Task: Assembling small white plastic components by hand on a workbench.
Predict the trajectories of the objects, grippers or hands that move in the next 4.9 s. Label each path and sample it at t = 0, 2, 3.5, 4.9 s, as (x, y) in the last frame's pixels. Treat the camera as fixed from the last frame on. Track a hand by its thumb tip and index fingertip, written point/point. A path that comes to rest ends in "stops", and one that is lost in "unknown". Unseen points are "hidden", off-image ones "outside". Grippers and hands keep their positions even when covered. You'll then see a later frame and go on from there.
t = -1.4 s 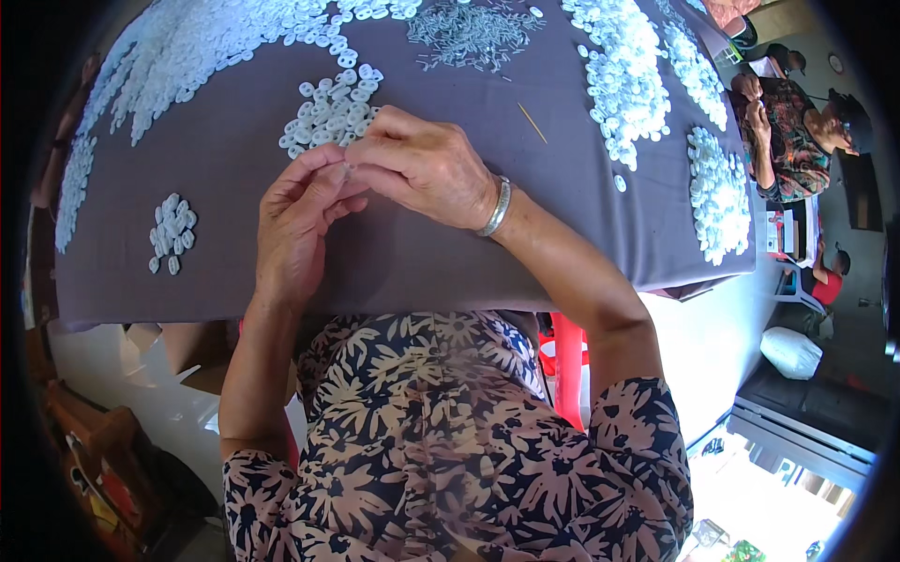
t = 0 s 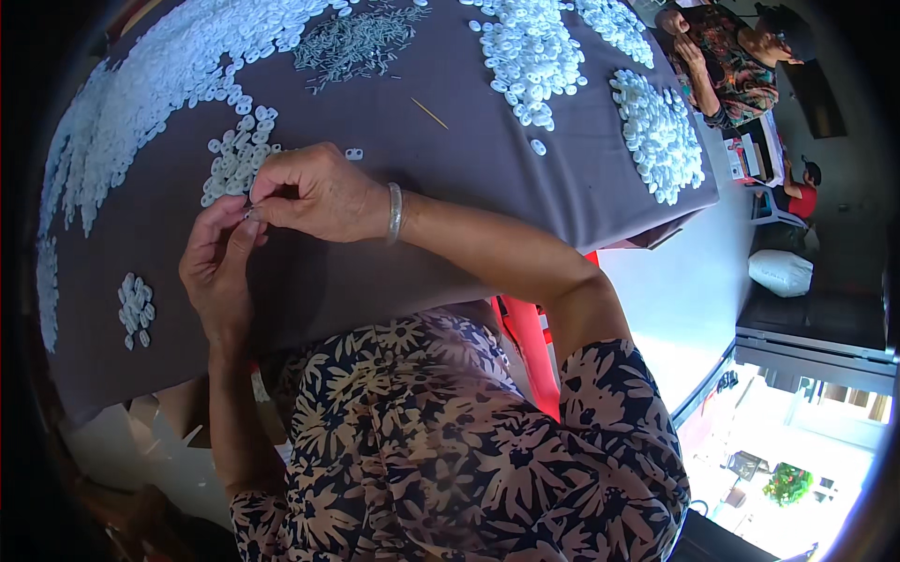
small white two-hole plastic insert: (250, 214) (270, 204) (284, 204) (306, 208)
tiny metal pin: hidden hidden (306, 136) (299, 203)
left hand: (243, 221)/(241, 200) (265, 210)/(251, 179) (280, 211)/(264, 176) (300, 211)/(270, 177)
right hand: (261, 210)/(263, 206) (365, 137)/(364, 130) (309, 129)/(304, 130) (297, 197)/(303, 191)

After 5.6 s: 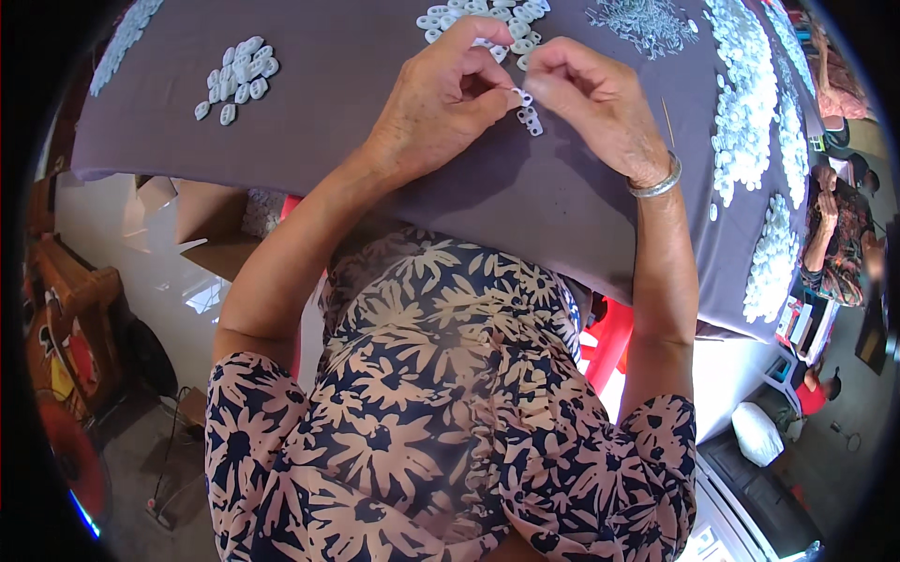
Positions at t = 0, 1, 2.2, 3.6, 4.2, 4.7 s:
small white two-hole plastic insert: (523, 97) (479, 51) (533, 109) (527, 98) (527, 96) (529, 105)
white oval plastic shell: hidden (516, 68) (544, 76) (527, 82) (535, 87) (529, 97)
left hand: (517, 93)/(509, 47) (476, 52)/(466, 14) (520, 109)/(531, 57) (522, 94)/(510, 53) (523, 86)/(525, 56) (521, 95)/(526, 64)
right hand: (533, 76)/(537, 81) (527, 76)/(526, 55) (554, 73)/(539, 67) (535, 90)/(526, 77) (528, 102)/(532, 77) (514, 111)/(528, 80)

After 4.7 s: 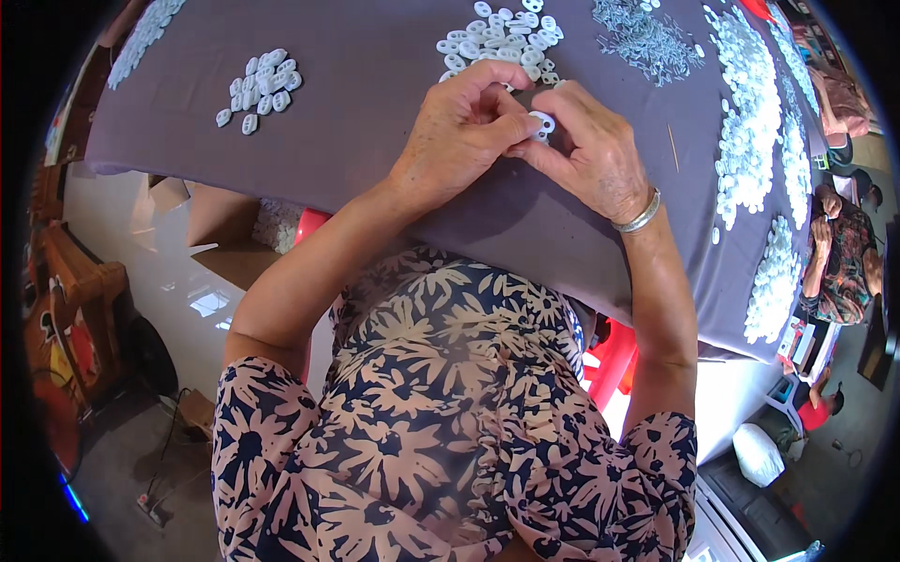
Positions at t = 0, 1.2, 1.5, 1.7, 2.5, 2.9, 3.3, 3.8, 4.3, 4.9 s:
white oval plastic shell: (541, 124) hidden hidden (309, 62) stops
small white two-hole plastic insert: hidden (561, 86) (561, 86) (560, 87) (543, 96) (533, 103) (533, 107) (522, 108) (524, 99) (533, 98)
left hand: (534, 121)/(538, 90) (364, 32)/(376, 28) (340, 21)/outside (443, 56)/(461, 39) (529, 104)/(537, 95) (522, 107)/(532, 94) (529, 114)/(534, 82) (511, 112)/(517, 85) (513, 99)/(513, 71) (522, 99)/(517, 71)
right hand: (526, 136)/(541, 107) (603, 79)/(610, 85) (602, 82)/(605, 75) (575, 84)/(578, 71) (560, 108)/(547, 102) (559, 103)/(555, 92) (544, 110)/(544, 106) (533, 113)/(532, 110) (614, 57)/(613, 55) (590, 35)/(597, 35)

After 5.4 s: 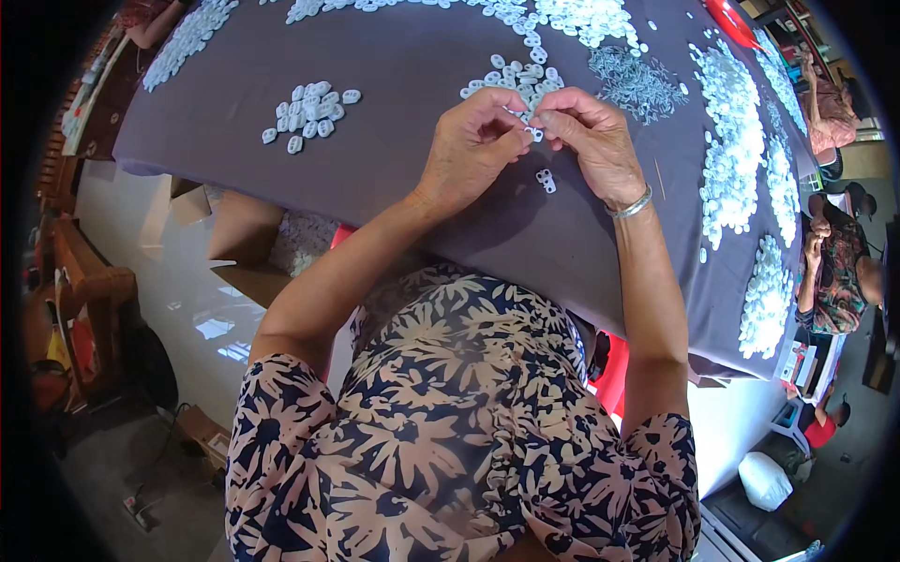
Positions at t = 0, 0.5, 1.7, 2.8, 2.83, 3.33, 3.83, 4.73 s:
white oval plastic shell: hidden hidden hidden hidden hidden (508, 140) (508, 141) (544, 119)
left hand: (525, 136)/(525, 109) (526, 137)/(527, 110) (523, 137)/(515, 119) (517, 127)/(509, 112) (517, 128)/(510, 114) (490, 107)/(488, 93) (479, 96)/(474, 81) (515, 130)/(514, 110)
right hand: (546, 115)/(537, 111) (542, 123)/(533, 119) (536, 129)/(538, 128) (599, 161)/(599, 157) (600, 162)/(600, 157) (621, 138)/(620, 132) (523, 141)/(523, 133) (547, 119)/(547, 117)

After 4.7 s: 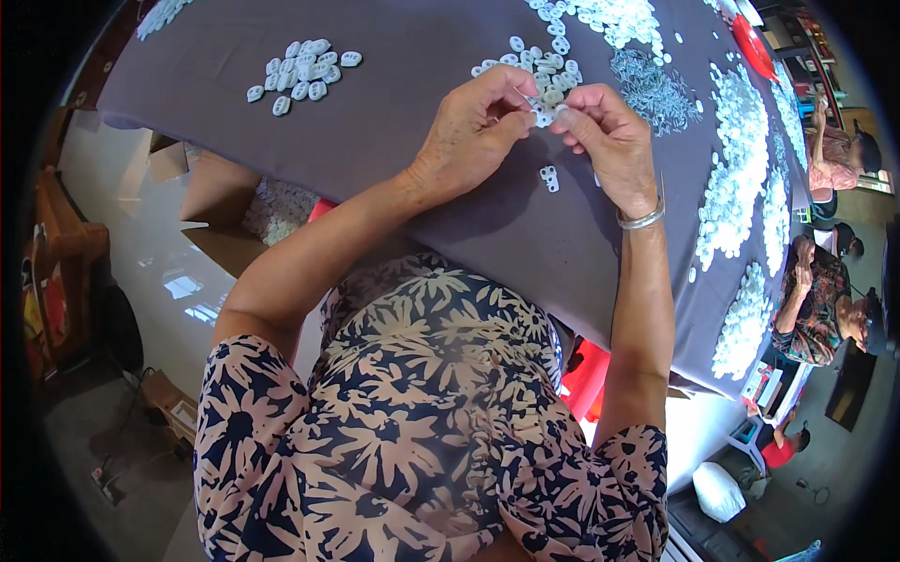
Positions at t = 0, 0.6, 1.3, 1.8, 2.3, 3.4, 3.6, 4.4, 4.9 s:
white oval plastic shell: (561, 112) (556, 115) (542, 118) (554, 118) (544, 124) hidden hidden hidden (358, 71)
left hand: (528, 118)/(530, 97) (533, 129)/(538, 104) (532, 128)/(536, 97) (539, 119)/(542, 101) (540, 121)/(540, 97) (531, 139)/(552, 111) (529, 128)/(545, 113) (380, 27)/(387, 25) (508, 111)/(516, 104)
right hand: (563, 113)/(562, 110) (564, 107)/(554, 103) (547, 120)/(546, 114) (542, 134)/(552, 110) (533, 136)/(545, 108) (521, 150)/(544, 148) (517, 148)/(539, 146) (537, 132)/(540, 127) (556, 171)/(564, 159)

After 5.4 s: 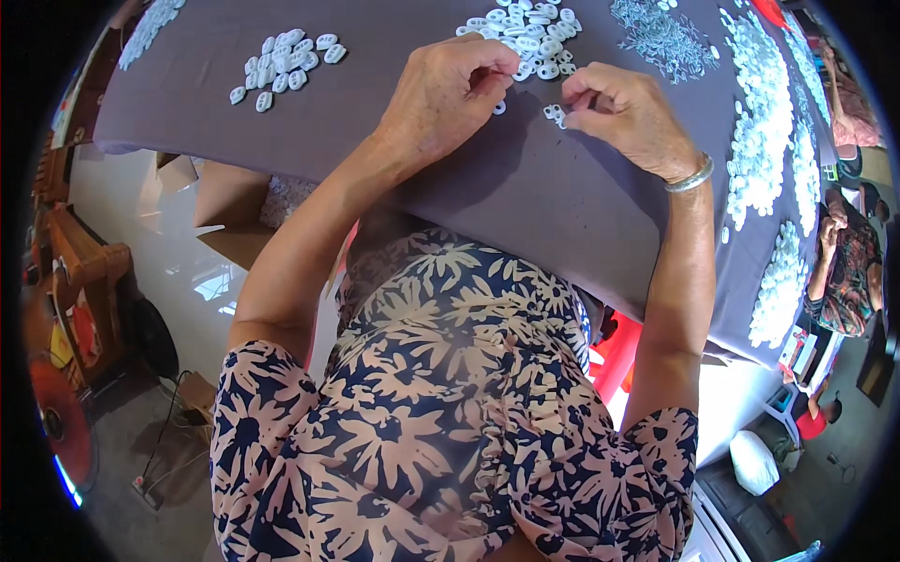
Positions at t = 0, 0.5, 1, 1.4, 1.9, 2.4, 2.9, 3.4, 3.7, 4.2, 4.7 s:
small white two-hole plastic insert: (554, 112) (546, 73) (538, 77) (532, 81) (531, 78) (530, 74) (526, 76) (526, 71) (521, 66) (521, 67) (525, 72)
left hand: (502, 78)/(511, 69) (538, 102)/(541, 48) (526, 90)/(534, 44) (514, 78)/(523, 40) (521, 64)/(535, 50) (514, 75)/(522, 49) (505, 80)/(512, 55) (505, 72)/(513, 45) (506, 69)/(516, 34) (509, 73)/(517, 46) (516, 79)/(524, 52)
right hand: (572, 109)/(576, 99) (551, 79)/(552, 80) (540, 79)/(537, 73) (542, 73)/(540, 73) (549, 76)/(541, 71) (545, 74)/(545, 68) (534, 70)/(533, 70) (530, 67)/(524, 63) (628, 43)/(621, 38) (664, 69)/(665, 62) (661, 70)/(663, 65)

